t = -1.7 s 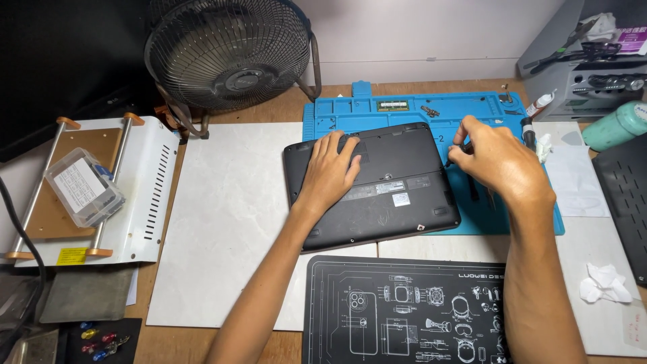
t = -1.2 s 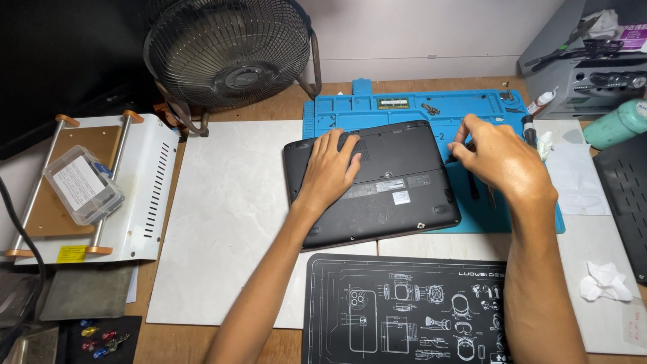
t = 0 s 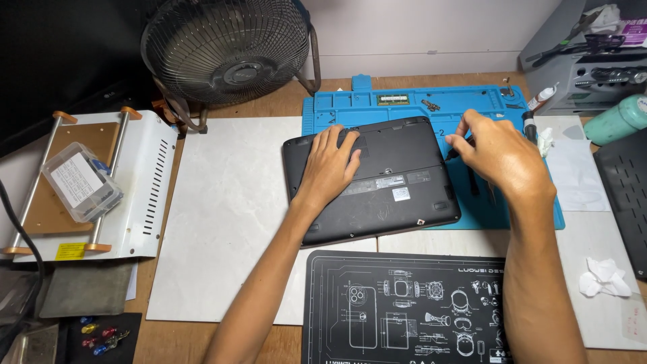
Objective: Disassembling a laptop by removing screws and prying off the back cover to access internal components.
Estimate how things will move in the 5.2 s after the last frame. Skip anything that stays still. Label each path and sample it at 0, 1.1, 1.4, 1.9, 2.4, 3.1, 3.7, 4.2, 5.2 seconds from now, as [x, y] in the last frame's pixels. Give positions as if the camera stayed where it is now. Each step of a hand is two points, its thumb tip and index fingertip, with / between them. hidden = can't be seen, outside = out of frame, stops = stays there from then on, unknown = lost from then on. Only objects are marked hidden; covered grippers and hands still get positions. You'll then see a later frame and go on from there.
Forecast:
small black precision screwdriver with silver cap: [459, 150] [460, 148] [460, 148] [460, 149] [461, 148] [462, 146] [407, 150] [408, 152] [406, 161]
left hand: [356, 151]/[356, 137] [356, 151]/[357, 137] [356, 151]/[357, 137] [356, 151]/[357, 137] [358, 152]/[358, 137] [376, 161]/[379, 154] [385, 170]/[387, 156] [382, 164]/[382, 162] [322, 128]/[325, 130]
right hand: [453, 140]/[465, 146] [454, 144]/[464, 146] [454, 144]/[463, 144] [452, 145]/[462, 144] [457, 148]/[462, 144] [460, 143]/[462, 144] [408, 153]/[409, 145] [411, 154]/[412, 148] [406, 162]/[406, 159]

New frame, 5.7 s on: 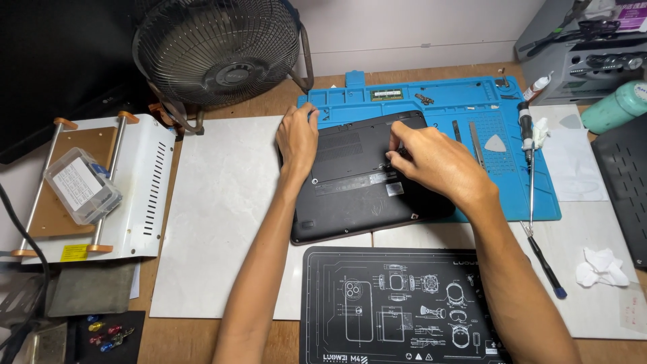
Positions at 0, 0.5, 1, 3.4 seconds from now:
left hand: [315, 114]/[314, 113] [321, 120]/[317, 119] [327, 126]/[321, 126] unknown

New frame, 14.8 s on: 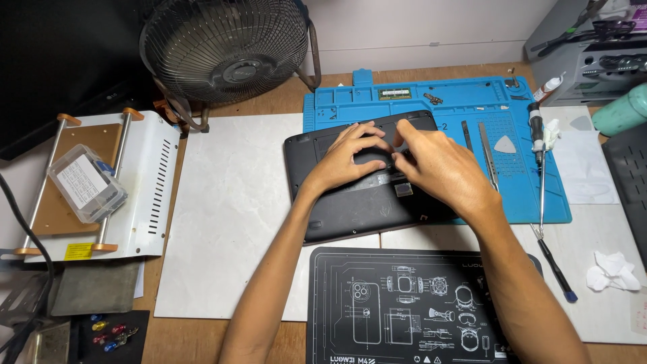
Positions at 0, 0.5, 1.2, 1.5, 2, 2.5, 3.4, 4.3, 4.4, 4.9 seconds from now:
small black precision screwdriver with silver cap: [399, 150] [404, 146] [404, 144] [403, 143] [417, 136] [416, 138] [363, 145] [336, 162] [334, 162] [323, 168]
left hand: [386, 168]/[389, 153] [386, 168]/[388, 155] [384, 164]/[386, 154] [383, 158]/[384, 154] [323, 121]/[324, 120] [322, 118]/[326, 117] [321, 118]/[328, 111] stops
right hand: [401, 157]/[399, 149] [399, 147]/[402, 140] [397, 145]/[400, 140] [398, 144]/[401, 138] [410, 141]/[415, 135] [410, 142]/[414, 136] [351, 155]/[348, 140] [334, 171]/[349, 144] [332, 172]/[345, 148] [320, 179]/[328, 159]

